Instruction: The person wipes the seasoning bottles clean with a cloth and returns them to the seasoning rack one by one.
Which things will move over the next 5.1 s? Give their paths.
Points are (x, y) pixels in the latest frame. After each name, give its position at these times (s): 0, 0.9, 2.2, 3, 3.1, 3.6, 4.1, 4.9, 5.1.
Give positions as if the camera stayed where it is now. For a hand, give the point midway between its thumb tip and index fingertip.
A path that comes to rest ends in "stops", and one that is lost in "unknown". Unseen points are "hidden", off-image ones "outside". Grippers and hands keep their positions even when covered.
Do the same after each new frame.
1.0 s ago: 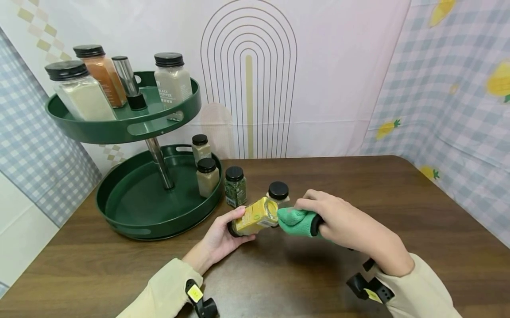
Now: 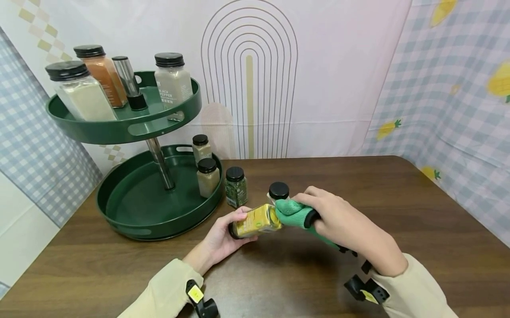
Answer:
yellow spice jar with black lid: (256, 222) (257, 225) (259, 223) (266, 221) (266, 222) (265, 220) (266, 221) (271, 242) (276, 264)
green cloth with black trim: (296, 215) (293, 213) (287, 220) (302, 209) (304, 203) (299, 213) (298, 207) (303, 214) (295, 235)
left hand: (250, 214) (254, 217) (260, 225) (264, 224) (264, 225) (264, 223) (264, 225) (269, 244) (272, 259)
right hand: (305, 208) (302, 207) (295, 213) (311, 203) (313, 201) (307, 208) (306, 202) (314, 211) (304, 227)

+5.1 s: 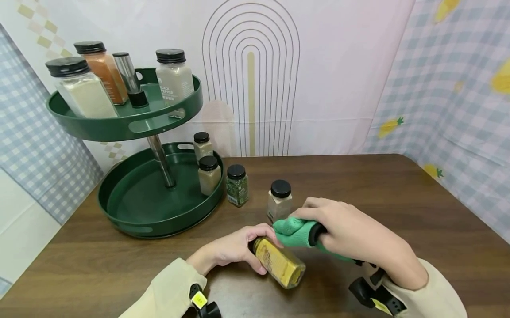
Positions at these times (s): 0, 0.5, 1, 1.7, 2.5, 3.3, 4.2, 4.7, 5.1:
yellow spice jar with black lid: (278, 262) (264, 222) (267, 228) (266, 218) (271, 226) (272, 225) (271, 226) stops
green cloth with black trim: (297, 233) (298, 217) (296, 214) (304, 197) (302, 199) (316, 217) (312, 219) (300, 218) (304, 225)
left hand: (274, 257) (264, 230) (264, 234) (264, 222) (266, 228) stops
right hand: (306, 225) (307, 209) (306, 209) (314, 196) (309, 199) (322, 208) (321, 211) (310, 211) (312, 218)

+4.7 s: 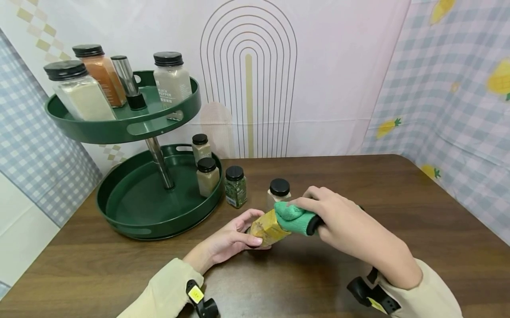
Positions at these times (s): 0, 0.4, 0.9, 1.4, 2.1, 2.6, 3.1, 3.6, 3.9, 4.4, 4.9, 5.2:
yellow spice jar with black lid: (269, 228) (269, 230) (273, 231) (269, 229) (272, 227) (270, 232) (267, 223) (265, 217) (263, 219) (251, 211) (244, 212) (228, 197)
green cloth with black trim: (297, 219) (303, 225) (317, 233) (299, 218) (312, 210) (298, 220) (307, 224) (313, 217) (318, 214) (311, 227) (312, 229) (326, 239)
left hand: (265, 229) (267, 230) (269, 230) (267, 228) (267, 227) (268, 229) (264, 222) (261, 215) (262, 212) (260, 202) (255, 202) (237, 186)
right hand: (307, 212) (310, 219) (326, 222) (305, 213) (320, 206) (306, 215) (322, 219) (323, 212) (327, 210) (313, 231) (320, 221) (296, 220)

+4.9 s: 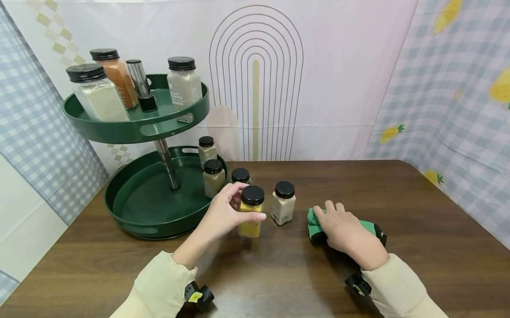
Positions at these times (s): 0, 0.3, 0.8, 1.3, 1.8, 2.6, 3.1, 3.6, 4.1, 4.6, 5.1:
yellow spice jar with black lid: (251, 212) (236, 197) (186, 177) (175, 184) (185, 189) (197, 192) stops
green cloth with black trim: (320, 227) (337, 234) (337, 234) (337, 234) (337, 234) (337, 234) (337, 234) (337, 234) (337, 234) (321, 227) (323, 217)
left hand: (260, 203) (244, 187) (193, 163) (184, 174) (192, 180) (205, 185) (204, 180) (201, 176) (248, 181) (282, 203) (287, 205)
right hand: (323, 224) (300, 222) (231, 223) (190, 230) (208, 216) (221, 208) (223, 205) (225, 208) (311, 217) (325, 231) (323, 218)

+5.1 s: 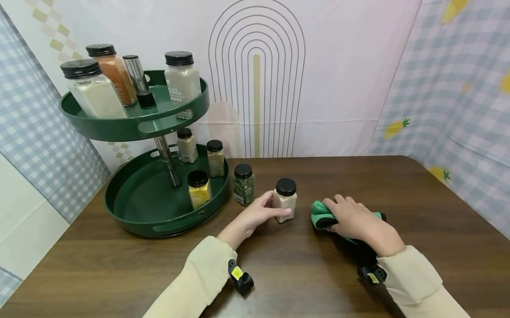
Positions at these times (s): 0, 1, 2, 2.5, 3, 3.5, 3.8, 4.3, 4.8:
green cloth with black trim: (325, 216) (301, 205) (312, 212) (308, 212) (311, 214) (303, 209) (302, 212) (315, 210) (302, 216)
beige spice jar with black lid: (284, 201) (275, 231) (280, 232) (279, 234) (281, 233) (282, 236) (284, 239) stops
left hand: (288, 202) (281, 225) (285, 231) (285, 231) (286, 231) (288, 232) (289, 233) (290, 233) (288, 230)
right hand: (326, 216) (307, 199) (318, 203) (315, 206) (318, 208) (308, 204) (315, 207) (323, 205) (312, 209)

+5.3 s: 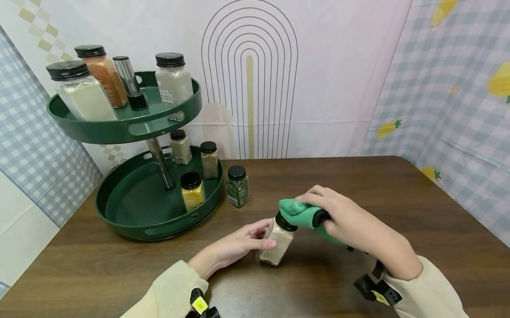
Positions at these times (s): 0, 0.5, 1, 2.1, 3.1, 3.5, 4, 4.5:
green cloth with black trim: (303, 214) (321, 208) (300, 219) (295, 219) (320, 230) (297, 213) (288, 218) (293, 220)
right hand: (309, 208) (327, 202) (311, 213) (306, 214) (327, 221) (306, 205) (300, 214) (305, 212)

